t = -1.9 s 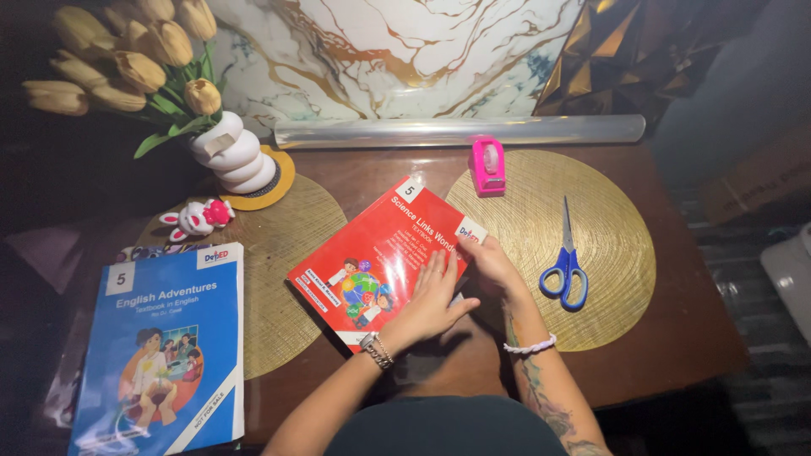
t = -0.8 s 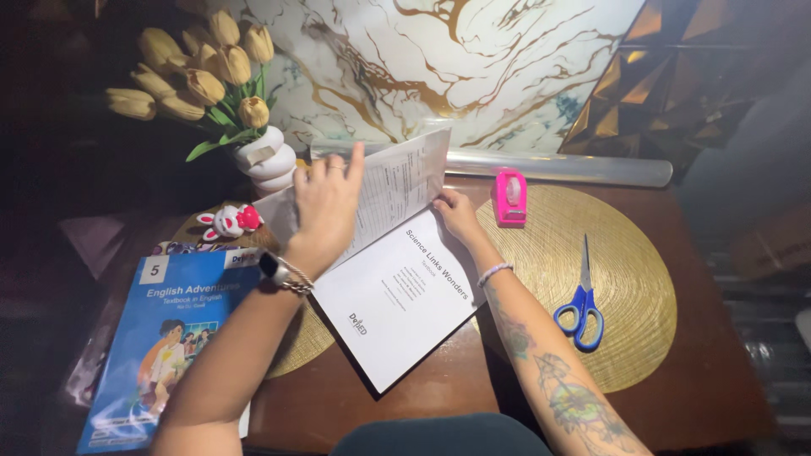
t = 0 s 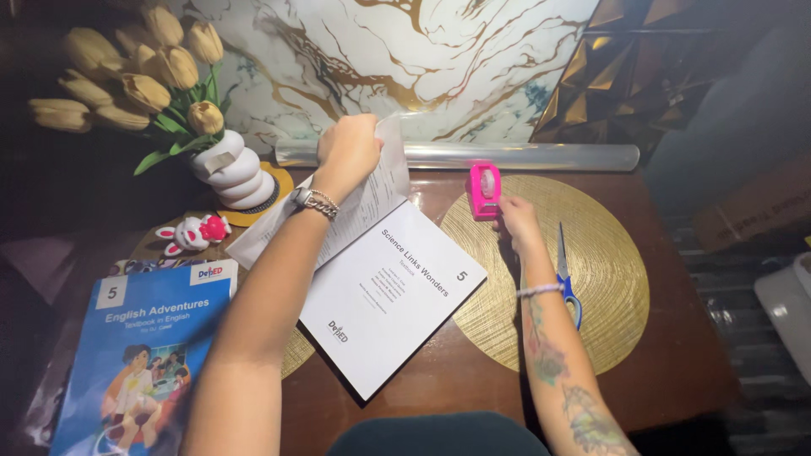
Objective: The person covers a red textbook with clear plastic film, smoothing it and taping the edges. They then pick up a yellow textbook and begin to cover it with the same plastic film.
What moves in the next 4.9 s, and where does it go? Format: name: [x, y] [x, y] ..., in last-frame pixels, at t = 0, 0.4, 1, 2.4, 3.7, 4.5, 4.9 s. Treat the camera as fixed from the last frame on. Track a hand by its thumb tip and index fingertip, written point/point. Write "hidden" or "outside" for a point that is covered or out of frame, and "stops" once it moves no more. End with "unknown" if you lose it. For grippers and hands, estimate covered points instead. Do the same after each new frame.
right hand: [500, 198]/[494, 203] [490, 190]/[491, 195] [494, 214]/[496, 221] [399, 174]/[394, 181] [459, 218]/[455, 215] [490, 190]/[491, 194] [490, 210]/[490, 209]

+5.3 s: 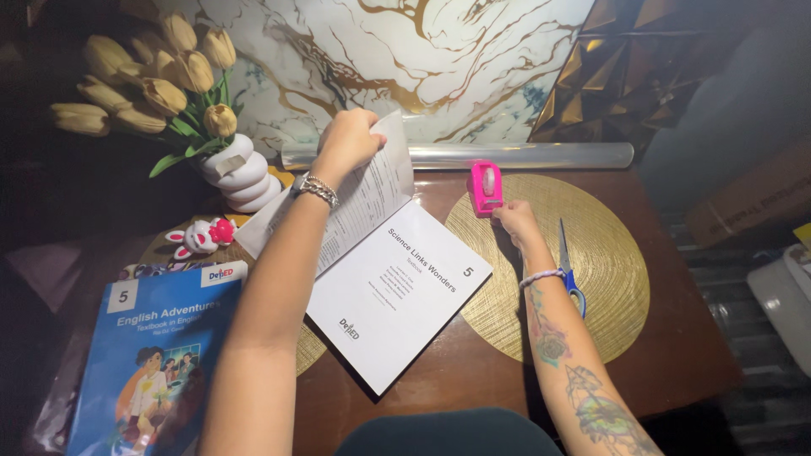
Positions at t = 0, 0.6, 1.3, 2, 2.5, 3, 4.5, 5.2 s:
right hand: [494, 212]/[495, 212] [497, 209]/[498, 214] [462, 218]/[462, 224] [402, 192]/[399, 199] [392, 189]/[392, 200] [393, 200]/[391, 222] [491, 192]/[489, 193] [480, 213]/[479, 218]

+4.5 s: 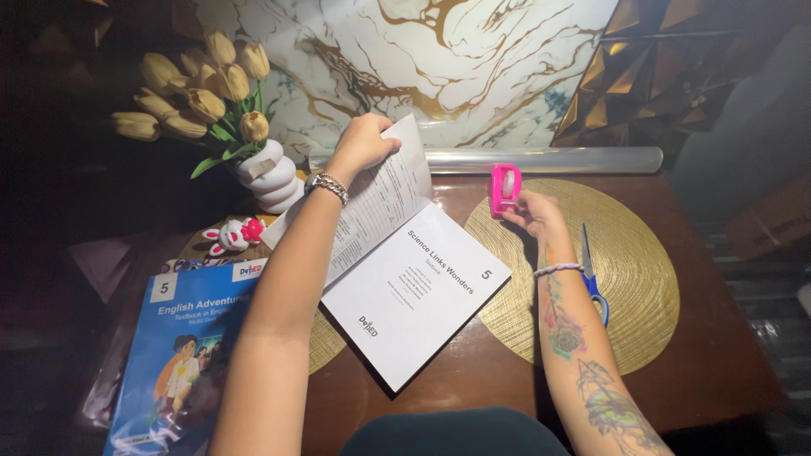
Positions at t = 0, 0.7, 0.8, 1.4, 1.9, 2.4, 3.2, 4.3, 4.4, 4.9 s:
left hand: [398, 144]/[393, 135] [397, 142]/[392, 133] [398, 142]/[394, 134] [395, 143]/[390, 135] [397, 143]/[393, 134] [401, 144]/[395, 135] [396, 143]/[390, 134] [348, 189]/[353, 176] [343, 194]/[348, 183] [342, 193]/[338, 170]
right hand: [515, 195]/[512, 197] [502, 216]/[502, 221] [481, 215]/[482, 216] [441, 205]/[441, 210] [424, 206]/[425, 211] [419, 207]/[421, 216] [407, 231]/[426, 203] [508, 194]/[515, 199] [513, 199]/[512, 199] [510, 207]/[514, 207]

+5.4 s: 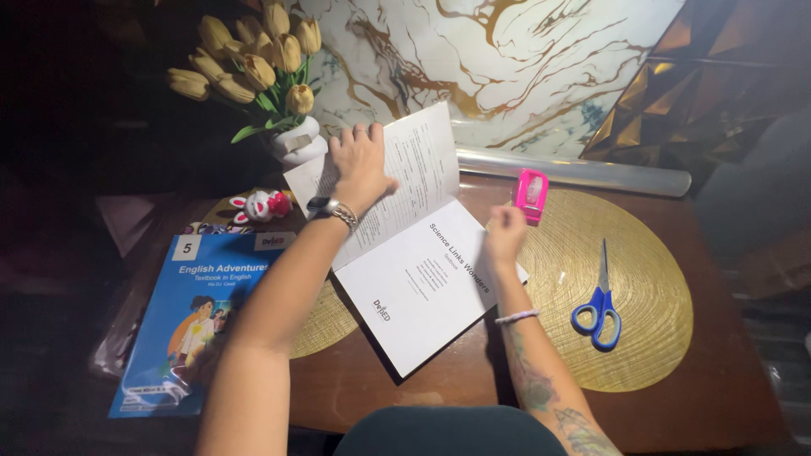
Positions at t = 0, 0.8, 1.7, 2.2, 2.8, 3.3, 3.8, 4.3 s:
red science textbook in clear plastic film: [407, 244] [407, 240] [404, 242] [403, 241] [403, 242] [400, 243] [430, 272] [424, 276]
left hand: [392, 181]/[374, 131] [381, 166]/[382, 136] [374, 158]/[383, 138] [374, 159]/[382, 139] [380, 162]/[382, 140] [388, 168]/[382, 142] [431, 238]/[431, 233] [429, 290]/[426, 250]
right hand: [499, 209]/[499, 211] [396, 185]/[394, 190] [409, 203]/[408, 200] [425, 186]/[431, 174] [411, 184]/[431, 154] [399, 181]/[427, 164] [520, 223]/[516, 217] [418, 270]/[426, 238]

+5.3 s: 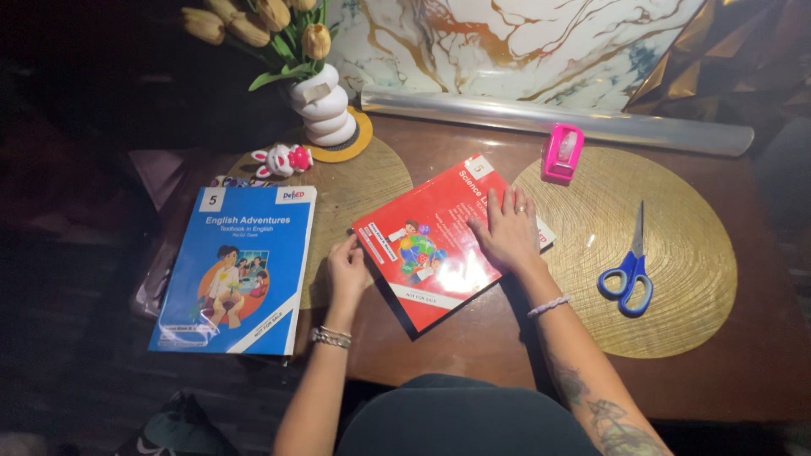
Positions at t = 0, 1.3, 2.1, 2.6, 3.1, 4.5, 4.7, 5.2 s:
red science textbook in clear plastic film: [450, 243] [473, 238] [468, 251] stops
left hand: [358, 247]/[354, 232] [397, 206]/[394, 181] [411, 184]/[415, 178] [408, 182]/[411, 176] [413, 179]/[414, 175] [407, 186]/[407, 189] [406, 187]/[398, 191] [397, 219]/[381, 228]
right hand: [470, 220]/[495, 188] [547, 232]/[560, 251] [464, 206]/[468, 182] [428, 191]/[425, 174] [424, 189]/[421, 173] [399, 178]/[404, 170] [398, 176]/[406, 168] [399, 179]/[413, 166]

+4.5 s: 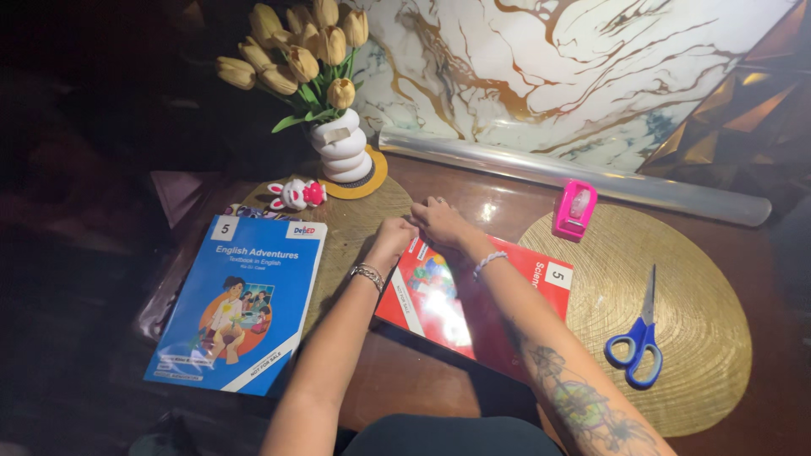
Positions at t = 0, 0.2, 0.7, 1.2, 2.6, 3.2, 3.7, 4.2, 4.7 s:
red science textbook in clear plastic film: [471, 299] [472, 296] [472, 293] [472, 296] [469, 292] [478, 301] [491, 250] [454, 270] [454, 268]
left hand: [418, 229]/[417, 232] [416, 230]/[408, 233] [406, 262]/[389, 270] [407, 263]/[391, 271] [431, 273]/[432, 232] [497, 257]/[489, 242] [447, 205]/[443, 214] [428, 276]/[401, 247] [456, 225]/[440, 199]
right hand: [411, 221]/[416, 214] [411, 220]/[419, 212] [411, 222]/[426, 210] [411, 231]/[429, 218] [486, 348]/[530, 313] [527, 359]/[562, 329] [581, 256]/[555, 237] [510, 243]/[499, 236] [507, 241]/[501, 231]

